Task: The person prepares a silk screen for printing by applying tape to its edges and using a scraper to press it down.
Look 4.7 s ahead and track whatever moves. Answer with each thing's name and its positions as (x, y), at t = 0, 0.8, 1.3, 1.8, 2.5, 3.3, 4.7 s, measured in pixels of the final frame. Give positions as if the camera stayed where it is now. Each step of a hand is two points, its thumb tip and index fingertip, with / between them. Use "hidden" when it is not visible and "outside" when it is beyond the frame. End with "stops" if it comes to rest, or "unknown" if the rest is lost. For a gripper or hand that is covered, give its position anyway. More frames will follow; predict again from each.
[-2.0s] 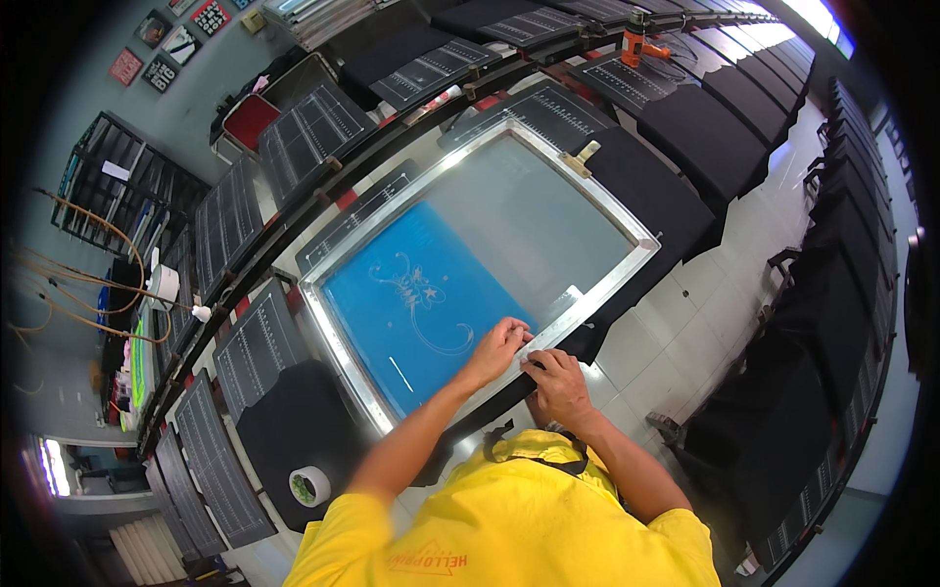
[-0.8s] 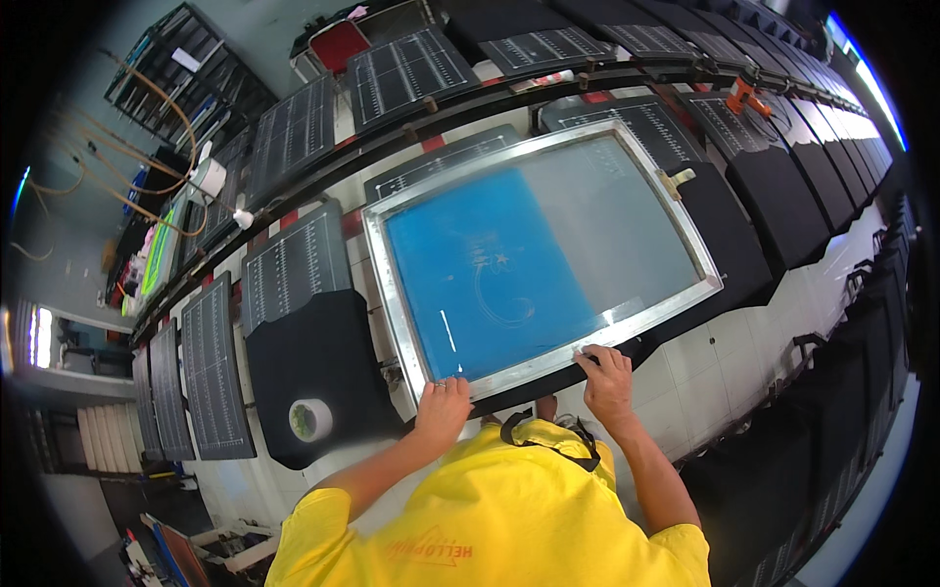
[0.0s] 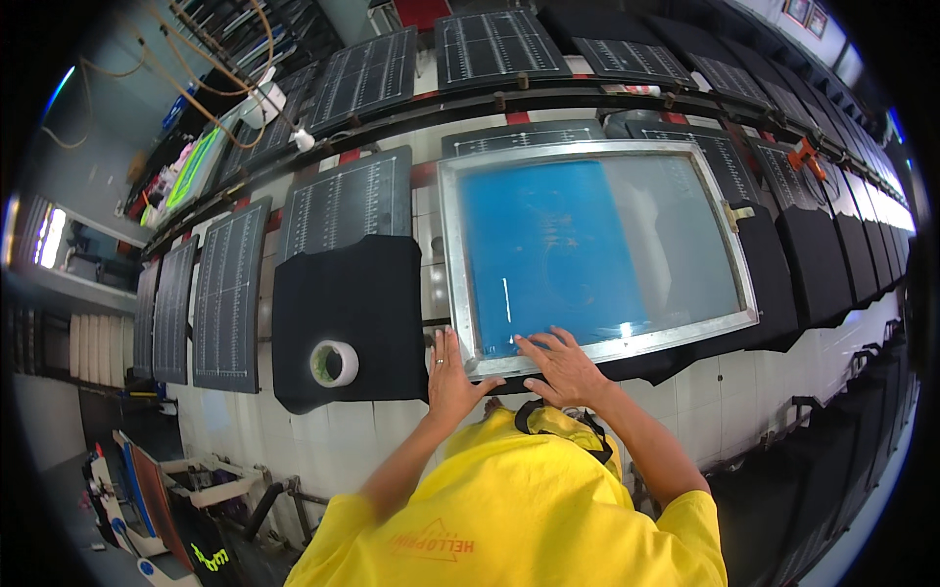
aluminum silk screen frame with blue stencil: (595, 252) (595, 252) (597, 249) (598, 240) (648, 51) (566, 75) (528, 269)
left hand: (498, 382)/(449, 332) (499, 375)/(453, 330) (472, 306)/(446, 289) (461, 287)/(444, 274) (479, 251)/(436, 212) (368, 224)/(390, 199) (483, 393)/(503, 414)
right hand: (526, 383)/(521, 338) (497, 363)/(486, 328) (695, 334)/(688, 339) (684, 326)/(676, 336) (808, 250)/(805, 238) unknown

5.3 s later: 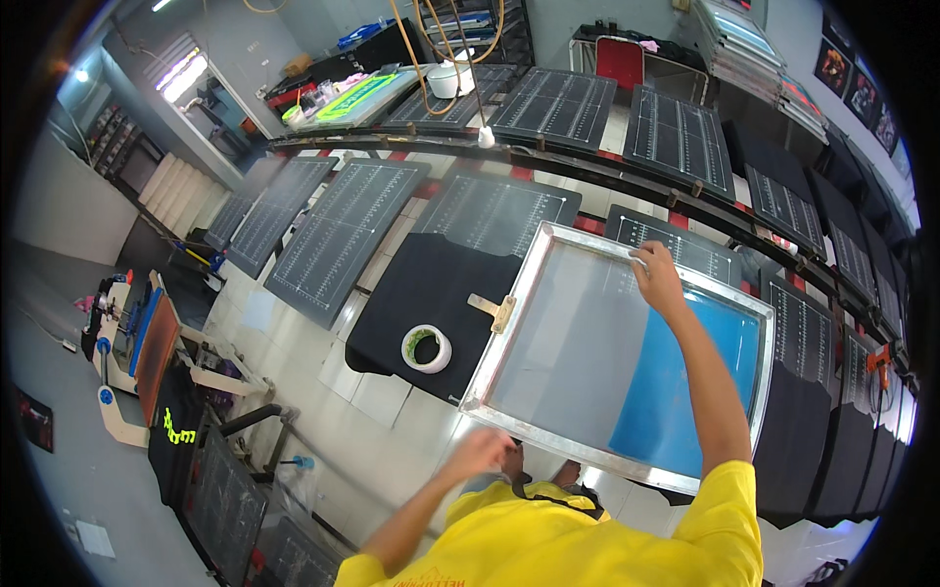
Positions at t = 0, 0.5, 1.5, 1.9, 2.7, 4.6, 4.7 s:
tape roll with green core: (426, 348) (437, 354) (589, 469) (578, 472) (598, 486) (395, 324) (406, 329)
strip of clear tape: hidden hidden hidden (640, 485) (706, 548) hidden hidden
left hand: (503, 438)/(507, 443) (433, 375)/(435, 365) (561, 476)/(569, 459) (573, 478)/(576, 461) (565, 548)/(586, 514) (406, 331)/(401, 324) (417, 324)/(416, 317)
right hand: (634, 264)/(632, 255) (585, 405)/(583, 396) (614, 470)/(617, 469) (678, 490)/(678, 489) (822, 566)/(822, 557) unknown

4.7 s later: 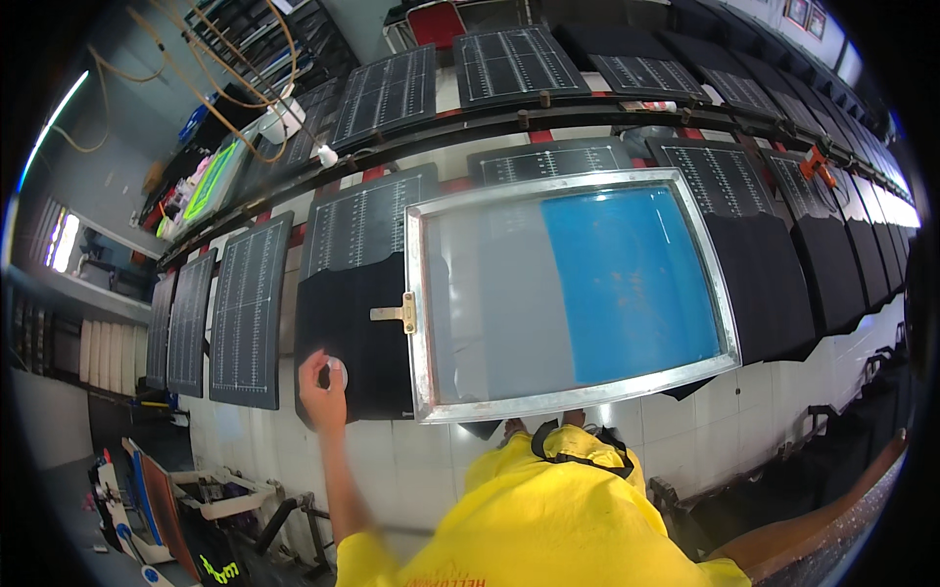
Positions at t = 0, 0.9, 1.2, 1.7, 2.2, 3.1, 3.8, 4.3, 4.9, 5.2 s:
strip of clear tape: hidden (761, 475) (691, 379) (660, 379) (661, 377) (655, 365) stops
left hand: (335, 365)/(331, 359) (587, 517)/(562, 510) (544, 391)/(529, 383) (542, 391)/(538, 393) (547, 397)/(535, 405) (548, 385)/(534, 387) stops

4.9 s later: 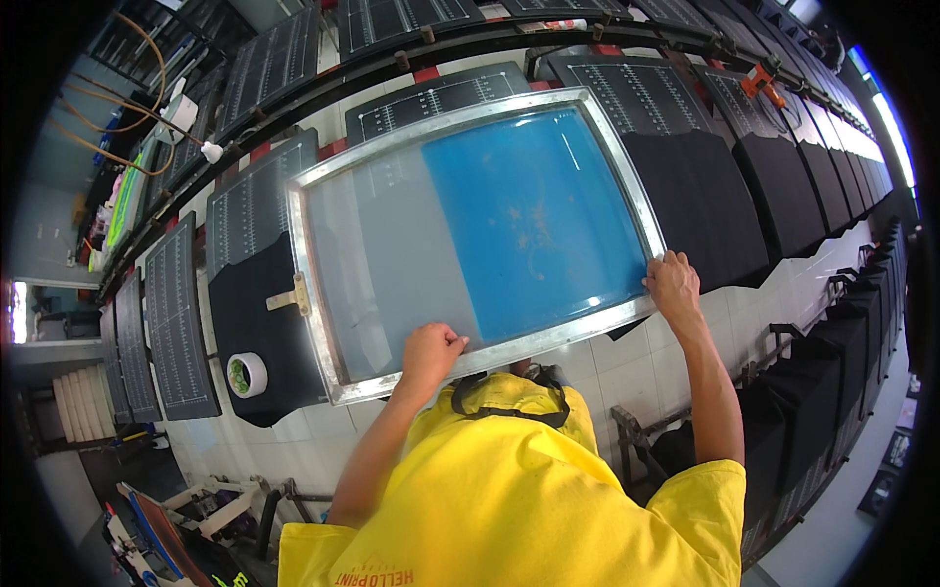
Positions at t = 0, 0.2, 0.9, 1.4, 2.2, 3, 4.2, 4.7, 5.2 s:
strip of clear tape: (558, 314) (558, 316) (565, 312) (573, 326) stops
left hand: (467, 341)/(454, 344) (466, 340)/(453, 344) (465, 335)/(446, 333) (556, 311)/(570, 258) (499, 322)/(536, 301) (586, 301)/(615, 298) (639, 275)/(641, 259) (610, 307)/(605, 300) (629, 301)/(636, 287)
right hand: (647, 281)/(653, 274) (646, 282)/(652, 271) (657, 273)/(663, 266) (592, 342)/(601, 326) (597, 348)/(600, 328) (589, 357)/(593, 329) stops

